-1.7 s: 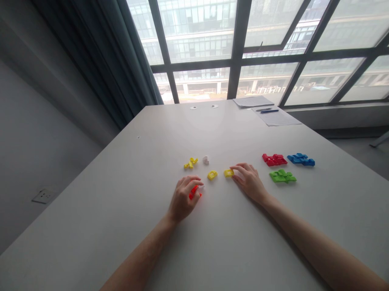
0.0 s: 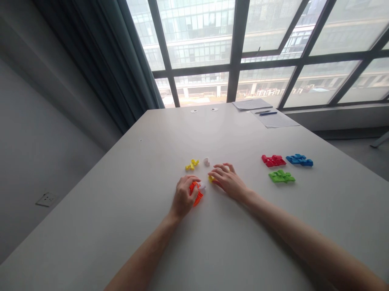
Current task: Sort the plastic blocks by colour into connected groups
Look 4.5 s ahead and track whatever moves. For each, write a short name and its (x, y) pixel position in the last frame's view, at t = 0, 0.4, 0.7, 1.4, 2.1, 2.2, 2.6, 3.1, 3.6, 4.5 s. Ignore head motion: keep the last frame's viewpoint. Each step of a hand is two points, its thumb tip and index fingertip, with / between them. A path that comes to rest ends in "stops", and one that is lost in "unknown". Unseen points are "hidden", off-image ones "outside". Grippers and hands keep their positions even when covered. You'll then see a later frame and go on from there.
yellow plastic block: (212, 177) (238, 168) (238, 171) stops
yellow notched plastic block: (190, 168) (190, 168) (190, 168) (190, 168) (190, 168) (190, 168) (190, 167) (190, 163) (225, 176) (227, 180)
left hand: (195, 186)/(200, 183) (194, 186)/(200, 183) (194, 185)/(199, 183) (194, 185)/(200, 183) (193, 184)/(198, 182) (192, 182)/(196, 179) (194, 170)/(190, 164) (196, 167)/(193, 163) (226, 181)/(228, 175) (228, 179)/(224, 181)
right hand: (214, 179)/(209, 175) (238, 169)/(235, 165) (239, 174)/(235, 170) (237, 175)/(233, 168) (240, 171)/(237, 166) (241, 169)/(238, 166) (244, 166)/(240, 164) (245, 165)/(241, 164) (235, 174)/(235, 174) (230, 184)/(230, 178)

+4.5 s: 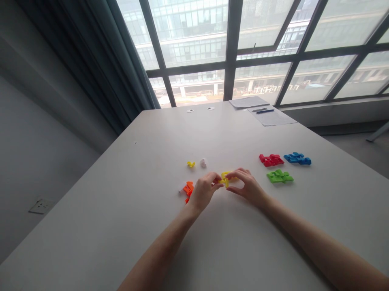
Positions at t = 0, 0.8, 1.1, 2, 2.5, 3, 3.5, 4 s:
yellow notched plastic block: (191, 164) (191, 164) (191, 164) (192, 164) (192, 167) (216, 170) (226, 174) (240, 178)
left hand: (225, 182)/(221, 184) (224, 188)/(223, 188) (223, 187)/(224, 185) (188, 170)/(194, 163) (195, 169)/(196, 170) (214, 164)/(214, 169) (222, 172)/(226, 175) (225, 188)/(229, 182)
right hand: (227, 186)/(227, 180) (233, 185)/(229, 176) (233, 184)/(228, 176) (232, 184)/(229, 176) (234, 181)/(230, 175) (231, 180)/(231, 174) (233, 176)/(234, 175) (246, 178)/(246, 177)

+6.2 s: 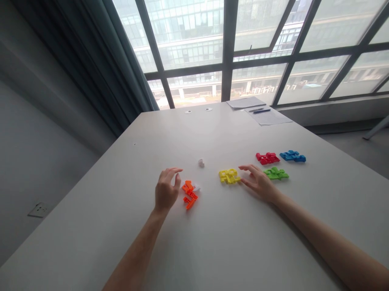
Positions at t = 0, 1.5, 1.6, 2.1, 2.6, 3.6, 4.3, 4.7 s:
yellow plastic block: (232, 172) (235, 175) (237, 175) (237, 177) (238, 179) (306, 167) stops
yellow notched plastic block: (235, 179) (237, 182) (239, 182) (241, 187) stops
left hand: (178, 175)/(183, 172) (166, 176)/(170, 173) stops
right hand: (242, 178)/(239, 170) (237, 187)/(229, 170) (238, 187)/(230, 169) (239, 177)/(236, 174) (239, 179)/(238, 179) (305, 164)/(309, 163) (299, 160)/(299, 156) (228, 173)/(226, 172)

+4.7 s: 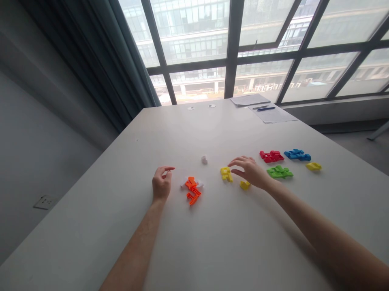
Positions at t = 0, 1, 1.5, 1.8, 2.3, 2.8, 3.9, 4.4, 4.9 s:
yellow plastic block: (225, 171) (298, 163) (300, 166) stops
yellow notched plastic block: (245, 185) (245, 185) (245, 185) (245, 185) (245, 185) (250, 185) (319, 173) stops
right hand: (231, 170)/(229, 169) (305, 160)/(299, 159) (307, 165)/(302, 164) (309, 166)/(303, 164) (257, 182)/(251, 177) (251, 189)/(246, 186) (319, 175)/(317, 170) (299, 168)/(295, 164) (231, 181)/(227, 173)

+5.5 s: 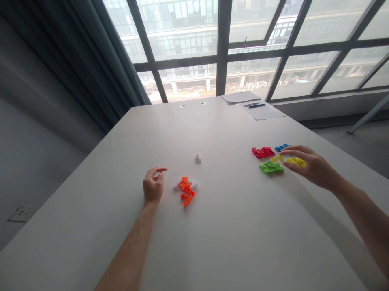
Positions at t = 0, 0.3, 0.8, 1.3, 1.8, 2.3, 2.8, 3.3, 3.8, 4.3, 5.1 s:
yellow notched plastic block: (278, 159) (298, 164) (298, 166) stops
white plastic block: (176, 187) (176, 187) (176, 187) (176, 187) (176, 187) (176, 187) (176, 186) (176, 184) (203, 182) (217, 192) (217, 191)
left hand: (161, 173)/(167, 170) (161, 173)/(167, 170) (161, 173)/(167, 170) (162, 173)/(167, 170) (170, 174)/(175, 171) (175, 179)/(180, 175) (173, 188)/(183, 177) (178, 189)/(180, 177) (203, 188)/(199, 175) (214, 198)/(217, 187) (212, 195)/(215, 193)
right hand: (285, 163)/(280, 156) (306, 168)/(302, 161) (306, 170)/(302, 163) (291, 164)/(284, 159) (219, 188)/(210, 183) (222, 187)/(216, 184) (224, 188)/(216, 184) (223, 187)/(216, 184) (222, 185)/(220, 184) (217, 193)/(224, 186) (219, 190)/(219, 188)

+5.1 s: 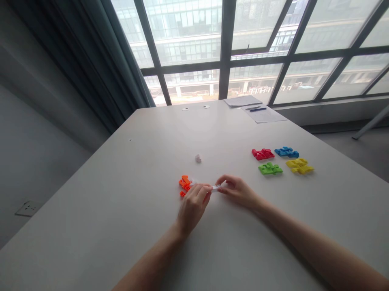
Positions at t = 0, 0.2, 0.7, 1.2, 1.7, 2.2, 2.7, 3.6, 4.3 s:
white plastic block: (215, 188) (215, 188) (223, 176) stops
white notched plastic block: (193, 181) (193, 181) (193, 181) (193, 181) (192, 184) (204, 186) (203, 188) (231, 164) (232, 169)
left hand: (210, 193)/(214, 191) (209, 192)/(213, 189) (192, 182)/(195, 176) (174, 176)/(177, 173) (174, 177)/(178, 173) (182, 178)/(187, 175) (200, 185)/(202, 183) (177, 174)/(182, 169) (178, 175)/(182, 170)
right hand: (217, 188)/(218, 187) (217, 187)/(218, 186) (226, 177)/(226, 175) (226, 174)/(224, 170) (199, 189)/(193, 185) (205, 192)/(208, 189) (206, 192)/(206, 188) (234, 168)/(230, 162) (233, 172)/(230, 166)

